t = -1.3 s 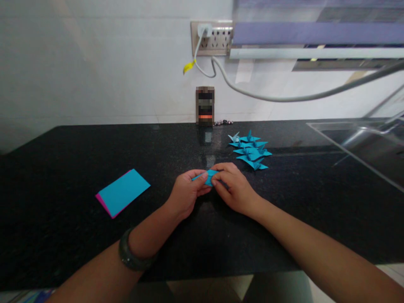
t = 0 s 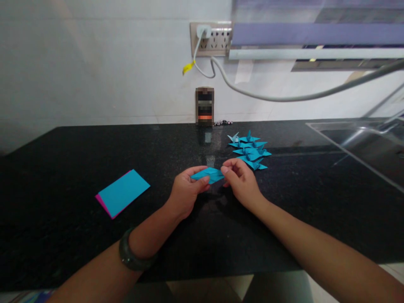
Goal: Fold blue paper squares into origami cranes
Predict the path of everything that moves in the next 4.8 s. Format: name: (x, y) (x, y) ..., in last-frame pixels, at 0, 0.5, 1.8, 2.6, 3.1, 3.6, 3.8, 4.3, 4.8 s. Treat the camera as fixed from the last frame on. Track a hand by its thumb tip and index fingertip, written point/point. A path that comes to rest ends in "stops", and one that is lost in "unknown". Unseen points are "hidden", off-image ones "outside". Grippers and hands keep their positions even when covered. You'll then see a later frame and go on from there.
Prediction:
partly folded blue paper crane: (210, 175) (211, 174) (210, 175) (211, 174) (210, 178) (214, 184) (214, 185) (215, 188) (215, 189)
left hand: (212, 177)/(207, 169) (214, 179)/(211, 175) (213, 178)/(210, 178) (209, 176)/(207, 165) (207, 171)/(209, 171) (216, 184)/(215, 180) (216, 184)/(215, 183) stops
right hand: (220, 171)/(222, 171) (211, 183)/(218, 183) (210, 184)/(216, 183) (220, 175)/(217, 178) (217, 180)/(213, 180) (217, 179)/(214, 179) (218, 181)/(214, 180) (223, 184)/(217, 187) (224, 184)/(215, 187)

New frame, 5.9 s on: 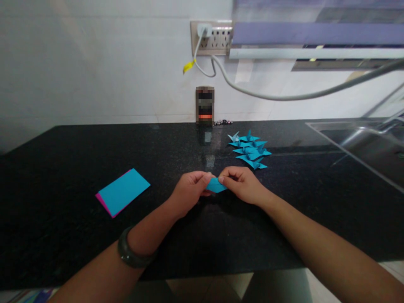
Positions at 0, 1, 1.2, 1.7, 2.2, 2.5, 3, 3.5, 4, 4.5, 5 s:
partly folded blue paper crane: (215, 185) (210, 181) (210, 181) (209, 179) (209, 178) (212, 177) (212, 178) (212, 180) (212, 173) stops
left hand: (215, 178)/(217, 181) (213, 178)/(209, 179) (214, 177)/(209, 178) (215, 183)/(210, 177) (214, 179)/(211, 176) (213, 181)/(210, 179) (214, 182)/(212, 181) (212, 181)/(214, 183) (213, 178)/(207, 167) (213, 178)/(208, 177) (213, 179)/(206, 177)
right hand: (219, 179)/(221, 186) (215, 183)/(213, 188) (215, 182)/(214, 185) (216, 181)/(215, 183) (218, 181)/(213, 180) (218, 181)/(214, 179) (218, 180)/(214, 182) (217, 181)/(214, 184) (220, 174)/(221, 178) (217, 175)/(217, 177) (216, 179)/(217, 182)

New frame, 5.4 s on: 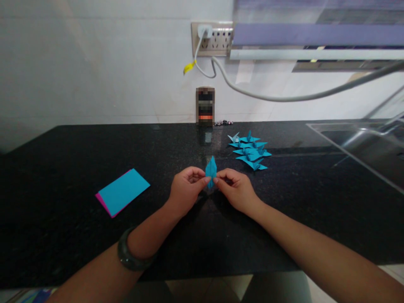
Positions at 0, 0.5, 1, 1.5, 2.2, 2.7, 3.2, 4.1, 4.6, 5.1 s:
left hand: (211, 179)/(205, 177) (211, 180)/(207, 179) (212, 181)/(211, 184) (211, 182)/(212, 188) (210, 181)/(213, 186) (210, 181)/(211, 182) (210, 180)/(212, 183) (208, 181)/(208, 187) (209, 175)/(212, 178) (208, 175)/(207, 182)

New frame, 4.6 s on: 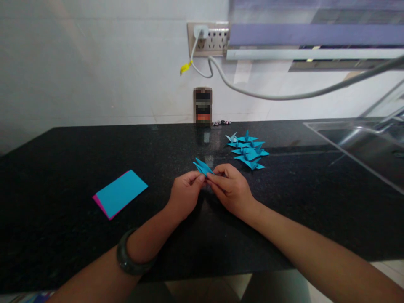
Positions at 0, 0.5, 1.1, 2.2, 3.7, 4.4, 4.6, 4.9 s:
partly folded blue paper crane: (205, 169) (204, 171) (206, 174) (207, 177) (209, 177) (211, 179) (211, 179) (212, 182)
left hand: (206, 175)/(210, 178) (206, 175)/(205, 183) (204, 176)/(208, 177) (206, 176)/(208, 177) (209, 180)/(209, 178) (212, 181)/(211, 180) stops
right hand: (212, 181)/(205, 177) (211, 186)/(205, 184) (214, 180)/(211, 184) (211, 181)/(213, 176) (212, 180)/(215, 178) (212, 179)/(215, 174) (211, 180)/(212, 177) (210, 183)/(214, 182)

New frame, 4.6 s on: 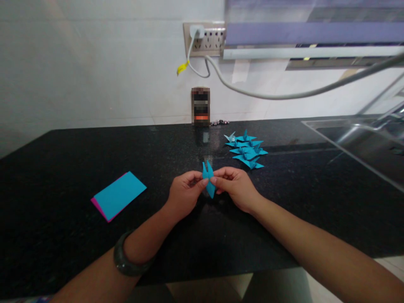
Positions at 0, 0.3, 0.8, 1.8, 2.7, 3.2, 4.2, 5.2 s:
partly folded blue paper crane: (210, 179) (211, 182) (211, 188) (205, 178) (209, 183) (213, 193) (214, 199) (212, 190)
left hand: (210, 181)/(209, 181) (212, 183)/(211, 184) (212, 183)/(209, 189) (208, 177)/(198, 192) (212, 185)/(211, 191) (217, 196)/(215, 202) (223, 199)/(221, 206) (216, 191)/(214, 198)
right hand: (210, 180)/(211, 177) (209, 183)/(213, 182) (209, 187)/(215, 185) (200, 193)/(208, 197) (213, 181)/(216, 178) (212, 189)/(217, 187) (216, 198)/(218, 190) (217, 171)/(222, 179)

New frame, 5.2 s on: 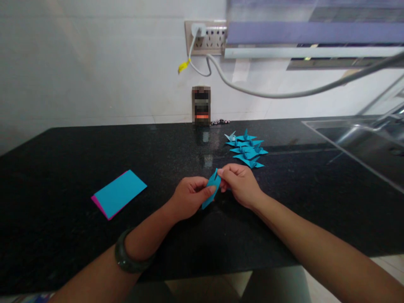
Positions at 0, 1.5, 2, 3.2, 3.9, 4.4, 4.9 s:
partly folded blue paper crane: (212, 189) (207, 179) (206, 183) (208, 185) (212, 187) (209, 184) (209, 185)
left hand: (217, 189)/(214, 197) (210, 178)/(209, 186) (206, 175)/(204, 182) (211, 177)/(210, 183) (212, 178)/(214, 188) (213, 179)/(214, 185) (212, 181)/(209, 182)
right hand: (217, 169)/(222, 178) (206, 191)/(218, 196) (212, 186)/(215, 182) (212, 190)/(204, 189) (208, 180)/(217, 186) (209, 178)/(216, 181) (210, 182)/(215, 187)

